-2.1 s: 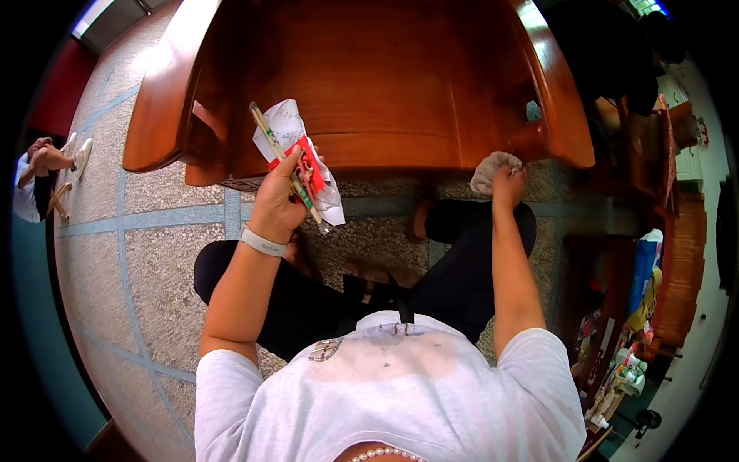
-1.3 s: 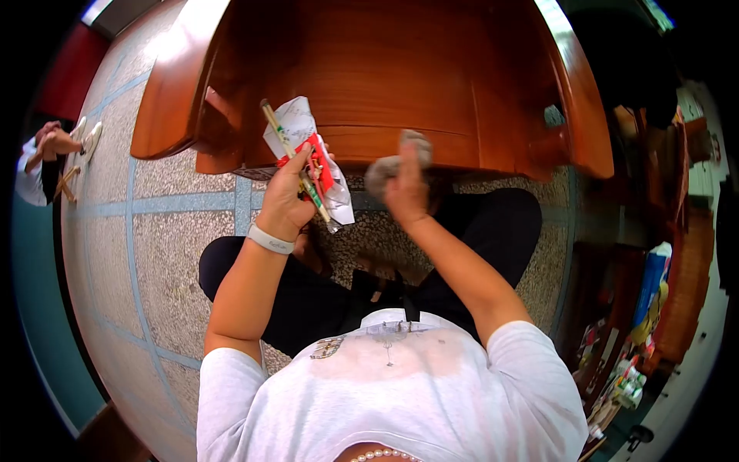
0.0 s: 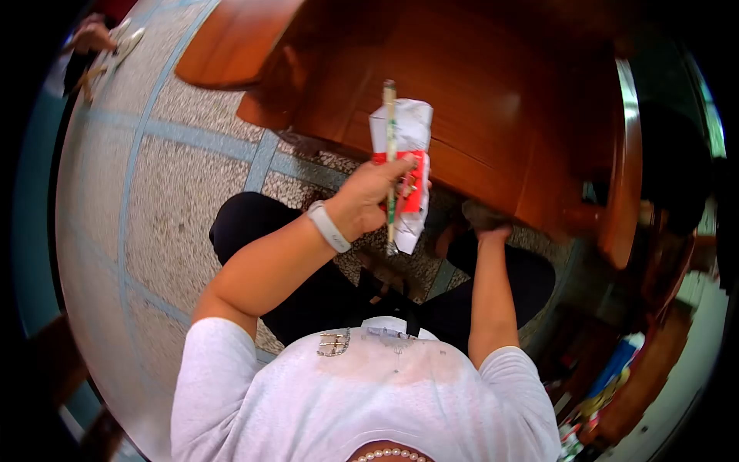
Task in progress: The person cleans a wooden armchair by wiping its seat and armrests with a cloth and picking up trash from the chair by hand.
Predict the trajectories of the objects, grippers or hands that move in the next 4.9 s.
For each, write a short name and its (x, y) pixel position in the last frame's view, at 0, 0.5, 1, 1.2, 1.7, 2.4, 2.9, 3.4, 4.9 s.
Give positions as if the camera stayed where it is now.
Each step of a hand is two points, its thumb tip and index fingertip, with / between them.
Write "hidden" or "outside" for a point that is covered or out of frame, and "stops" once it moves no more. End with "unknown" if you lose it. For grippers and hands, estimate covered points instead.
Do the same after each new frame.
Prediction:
gray cleaning cloth: (484, 216) (479, 217) (474, 217) (471, 217) (498, 267) (526, 242) (513, 190) (511, 170) (564, 312)
bundle of white paper, red wrapper and wrapped chopsticks: (402, 176) (404, 172) (396, 157) (396, 163) (394, 167) (384, 178) (388, 174) (395, 172) (399, 172)
left hand: (414, 157)/(420, 165) (411, 153)/(420, 163) (404, 137)/(415, 143) (404, 138)/(417, 144) (402, 149)/(412, 155) (391, 156)/(401, 167) (396, 158)/(405, 166) (403, 155)/(412, 165) (411, 155)/(414, 162)
right hand: (506, 209)/(496, 194) (429, 168)/(413, 154) (433, 173)/(419, 158) (493, 210)/(484, 194) (516, 276)/(510, 283) (552, 231)/(542, 219) (520, 180)/(529, 162) (506, 181)/(536, 149) (587, 328)/(580, 313)

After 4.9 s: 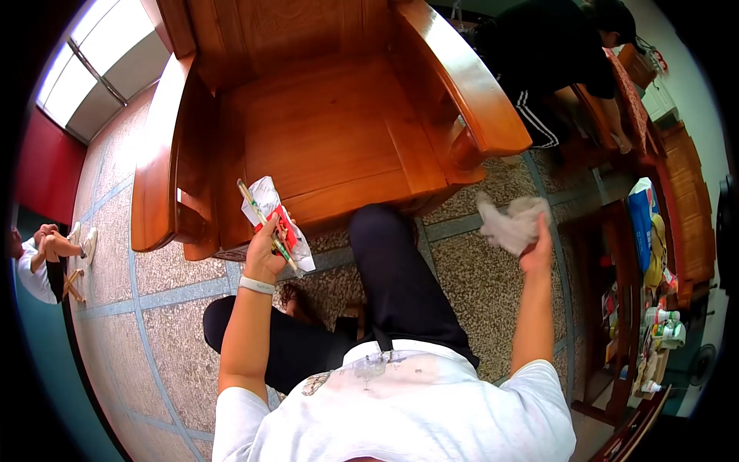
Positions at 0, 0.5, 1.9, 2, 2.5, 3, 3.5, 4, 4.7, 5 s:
gray cleaning cloth: (513, 223) (463, 107) (482, 182) (483, 178) (458, 195) (447, 211) (497, 135) (452, 74) (381, 46) (392, 48)
bundle of white paper, red wrapper and wrapped chopsticks: (277, 226) (278, 227) (267, 229) (265, 229) (264, 235) (280, 302) (279, 238) (274, 198) (265, 178) (206, 168)
left hand: (276, 211)/(282, 214) (277, 212)/(283, 214) (264, 214)/(272, 217) (263, 214)/(270, 218) (261, 219)/(268, 224) (272, 285)/(281, 286) (275, 223)/(285, 227) (273, 188)/(283, 189) (266, 175)/(277, 178) (207, 160)/(221, 162)
right hand: (544, 214)/(531, 210) (483, 113)/(492, 99) (503, 153)/(502, 158) (499, 161)/(495, 165) (463, 174)/(471, 176) (457, 192)/(452, 187) (495, 106)/(506, 97) (436, 57)/(455, 38) (374, 43)/(388, 27) (380, 49)/(395, 35)

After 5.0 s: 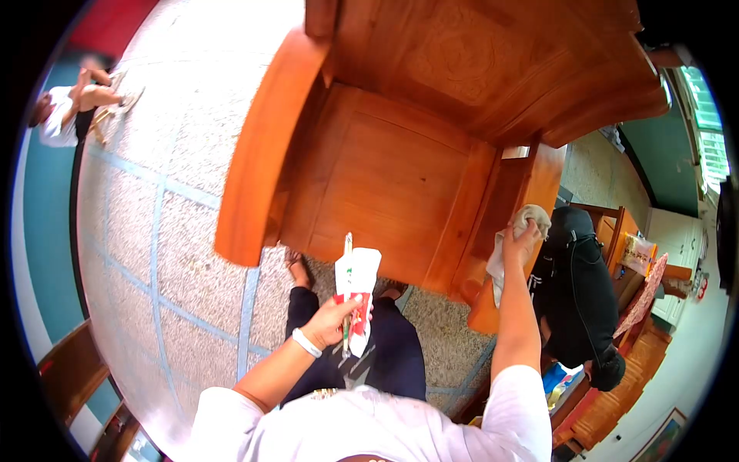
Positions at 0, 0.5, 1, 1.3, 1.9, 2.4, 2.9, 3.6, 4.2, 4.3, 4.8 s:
gray cleaning cloth: (517, 234) (428, 329) (419, 312) (390, 271) (329, 268) (278, 243) (295, 224) (341, 80) (251, 293) (248, 310) (233, 346)
bundle of white paper, red wrapper and wrapped chopsticks: (356, 299) (211, 318) (168, 299) (152, 309) (108, 270) (96, 267) (89, 211) (102, 123) (80, 199) (82, 208) (85, 235)
left hand: (359, 298)/(367, 300) (210, 307)/(221, 305) (165, 281)/(173, 282) (144, 292)/(148, 291) (104, 259)/(109, 257) (92, 258)/(96, 257) (87, 199)/(92, 198) (103, 114)/(108, 116) (81, 187)/(86, 189) (82, 194)/(86, 197) (83, 223)/(88, 226)
right hand: (511, 226)/(530, 221) (453, 316)/(448, 313) (445, 299)/(434, 294) (408, 256)/(396, 254) (355, 257)/(335, 245) (298, 229)/(299, 225) (294, 202)/(303, 212) (333, 70)/(359, 82) (247, 287)/(266, 294) (249, 301)/(258, 300) (238, 352)/(247, 347)

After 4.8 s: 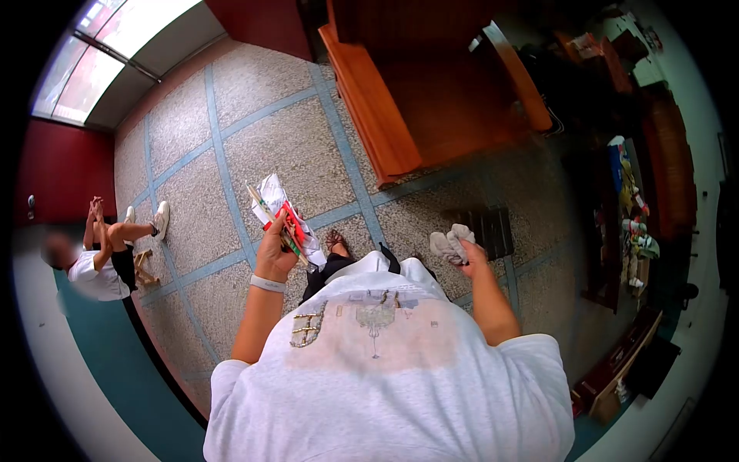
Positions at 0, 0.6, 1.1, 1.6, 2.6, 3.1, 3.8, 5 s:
gray cleaning cloth: (450, 244) (466, 349) (477, 354) (439, 319) (448, 330) (482, 360) (456, 452) (561, 396)
bundle of white paper, red wrapper and wrapped chopsticks: (288, 223) (394, 226) (378, 240) (289, 250) (277, 240) (399, 289) (583, 373) outside
left hand: (282, 209)/(290, 210) (397, 213)/(403, 218) (339, 226)/(347, 231) (286, 239)/(293, 241) (275, 232)/(277, 235) (405, 281)/(406, 283) (585, 372)/(583, 374) outside
right hand: (459, 238)/(458, 236) (474, 348)/(470, 344) (464, 350)/(460, 344) (451, 317)/(449, 313) (458, 325)/(456, 321) (490, 365)/(488, 362) outside/(449, 458) (547, 419)/(541, 393)

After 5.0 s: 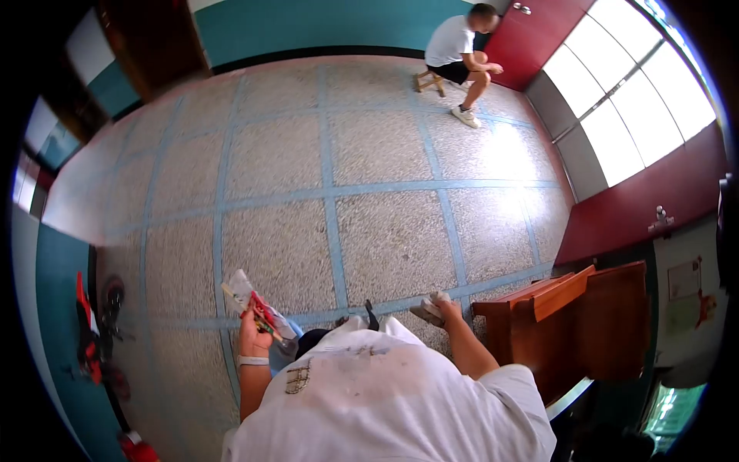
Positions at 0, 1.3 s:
gray cleaning cloth: (430, 310) (527, 226)
bundle of white paper, red wrapper and wrapped chopsticks: (260, 311) (508, 107)
left hand: (248, 299)/(252, 296) (510, 103)/(510, 104)
right hand: (433, 298)/(434, 301) (537, 224)/(536, 235)

